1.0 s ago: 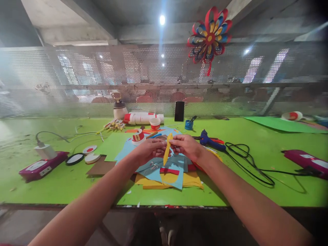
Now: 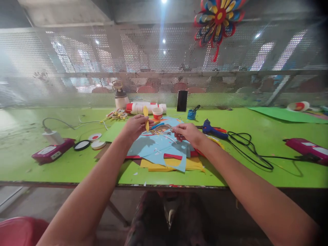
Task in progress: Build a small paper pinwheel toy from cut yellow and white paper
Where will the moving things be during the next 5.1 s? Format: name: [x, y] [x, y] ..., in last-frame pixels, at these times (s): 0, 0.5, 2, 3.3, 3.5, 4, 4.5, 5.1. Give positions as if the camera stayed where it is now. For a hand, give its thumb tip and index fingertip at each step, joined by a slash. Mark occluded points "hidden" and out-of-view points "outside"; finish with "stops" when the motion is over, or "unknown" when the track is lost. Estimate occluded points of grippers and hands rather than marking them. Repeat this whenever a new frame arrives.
yellow paper cutout: [147, 118] [139, 114] [82, 175] [110, 150] [111, 150] [112, 151] [100, 155] [100, 153]
red and yellow scissors: [213, 143] [213, 143] [213, 143] [213, 143] [213, 143] [213, 143] [197, 145] [213, 134]
brown paper sheet: [134, 161] [134, 161] [116, 167] [121, 164] [123, 165] [121, 166] stops
left hand: [149, 118]/[147, 118] [143, 115]/[141, 115] [91, 175]/[92, 172] [115, 156]/[115, 156] [122, 158]/[118, 157] [117, 160]/[114, 162] [109, 163]/[107, 162] [104, 163]/[100, 163]
right hand: [170, 128]/[173, 133] [164, 150]/[165, 150] [126, 179]/[129, 180] [136, 158]/[131, 158] [127, 156]/[124, 155] [140, 153]/[138, 150] [209, 149]/[200, 140] [206, 131]/[203, 133]

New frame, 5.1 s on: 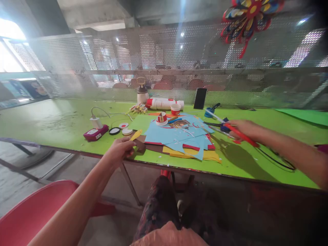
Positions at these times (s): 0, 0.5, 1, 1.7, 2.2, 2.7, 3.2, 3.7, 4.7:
yellow paper cutout: [135, 136] [137, 137] [137, 137] [134, 137] [134, 138] [135, 138] [135, 139] [132, 137] [200, 107]
red and yellow scissors: [233, 130] [170, 197] [145, 188] [139, 183] [140, 182] [140, 181] [140, 181] [188, 165] [214, 147]
small brown paper strip: hidden hidden hidden hidden hidden hidden hidden [134, 148] [206, 114]
left hand: [138, 144]/[135, 144] [138, 144]/[136, 146] [137, 144]/[130, 147] [138, 145]/[132, 147] [139, 146]/[133, 147] [139, 146]/[134, 148] [138, 146]/[133, 148] [137, 146]/[133, 148] [206, 115]/[203, 118]
right hand: [225, 128]/[222, 130] [167, 176]/[155, 193] [148, 169]/[136, 179] [142, 169]/[133, 177] [143, 167]/[133, 177] [143, 166]/[135, 176] [141, 165]/[133, 176] [174, 153]/[176, 163] [209, 114]/[210, 123]

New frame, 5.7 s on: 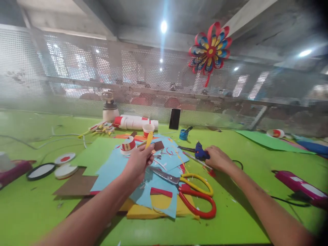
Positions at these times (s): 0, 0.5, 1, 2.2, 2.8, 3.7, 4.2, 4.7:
yellow paper cutout: [149, 140] [152, 143] [155, 147] [161, 148] [163, 148] [163, 148] [165, 150] [161, 146]
blue hot glue gun: [202, 153] [209, 146] [200, 153] [197, 159] [199, 158] [199, 159] [203, 152] [203, 155]
small brown paper strip: [158, 146] [161, 148] [162, 154] [166, 159] [167, 161] [167, 160] [170, 163] [168, 157]
left hand: [156, 144]/[152, 152] [158, 148]/[159, 151] [161, 151]/[160, 158] [168, 155]/[166, 161] [169, 155]/[168, 163] [168, 155]/[166, 164] [168, 158]/[168, 165] [165, 153]/[166, 158]
right hand: [208, 160]/[205, 156] [207, 150]/[204, 146] [203, 156]/[194, 161] [200, 165]/[199, 175] [201, 163]/[200, 174] [201, 164]/[201, 175] [205, 156]/[200, 163] [206, 161]/[204, 156]

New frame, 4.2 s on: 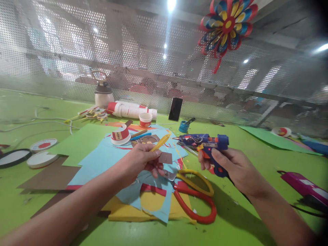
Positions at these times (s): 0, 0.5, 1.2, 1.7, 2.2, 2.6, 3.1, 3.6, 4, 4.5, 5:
yellow paper cutout: [160, 143] [156, 138] [158, 139] [165, 146] [179, 148] [174, 167] stops
blue hot glue gun: [208, 148] [205, 151] [212, 156] [226, 167] stops
small brown paper strip: [165, 158] [164, 150] [165, 152] [175, 167] [171, 169] [168, 164] [169, 167] [169, 167] [170, 167] [176, 168] [177, 169]
left hand: [164, 152]/[163, 161] [160, 146]/[162, 152] [163, 148]/[163, 155] [175, 160]/[173, 167] [174, 165]/[167, 174] [172, 163]/[167, 170] [176, 166]/[169, 173] [176, 164]/[170, 171] [175, 163]/[170, 171] [179, 169]/[170, 166] [178, 171]/[167, 168]
right hand: [210, 152]/[202, 160] [207, 157]/[205, 151] [179, 145]/[177, 146] [169, 150]/[170, 152] [187, 139]/[187, 140] [175, 155]/[176, 157] [174, 155]/[177, 159] stops

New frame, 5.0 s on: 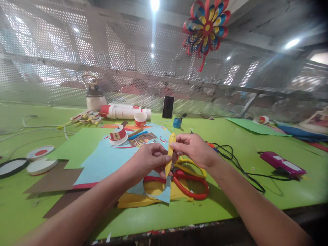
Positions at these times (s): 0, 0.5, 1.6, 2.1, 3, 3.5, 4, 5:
yellow paper cutout: [170, 154] [170, 154] [169, 149] [169, 150] [163, 141] stops
small brown paper strip: [174, 157] [173, 157] [172, 155] [173, 154] [165, 143] stops
left hand: [175, 158]/[165, 158] [174, 157]/[165, 158] [172, 150]/[173, 158] [171, 151]/[173, 159] [161, 143]/[160, 154] [163, 143]/[160, 153] [163, 142]/[162, 155] [161, 141]/[157, 155]
right hand: [169, 145]/[173, 150] [170, 144]/[172, 148] [168, 146]/[172, 154] [168, 142]/[171, 150] [162, 147]/[164, 154] [162, 150]/[163, 154] [160, 152]/[161, 157] [160, 153]/[160, 158]

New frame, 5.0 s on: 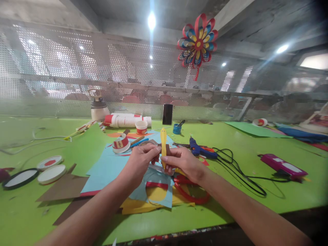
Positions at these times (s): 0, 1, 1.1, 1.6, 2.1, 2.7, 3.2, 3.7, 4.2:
yellow paper cutout: [163, 147] [165, 151] [166, 151] [169, 152] [171, 154] [171, 154] [169, 152] [166, 147] [166, 148]
left hand: [161, 147]/[158, 160] [162, 150]/[163, 159] [162, 150]/[164, 160] [167, 151]/[167, 161] [169, 153]/[165, 165] [169, 153]/[166, 165] [166, 150]/[165, 161] [170, 152]/[170, 158] [172, 158]/[168, 161]
right hand: [161, 158]/[161, 164] [165, 147]/[167, 162] [168, 145]/[167, 157] [166, 148]/[168, 153] [170, 145]/[172, 151] [170, 145]/[172, 151] [172, 140]/[171, 152] [168, 148]/[170, 153] [168, 149]/[170, 154]

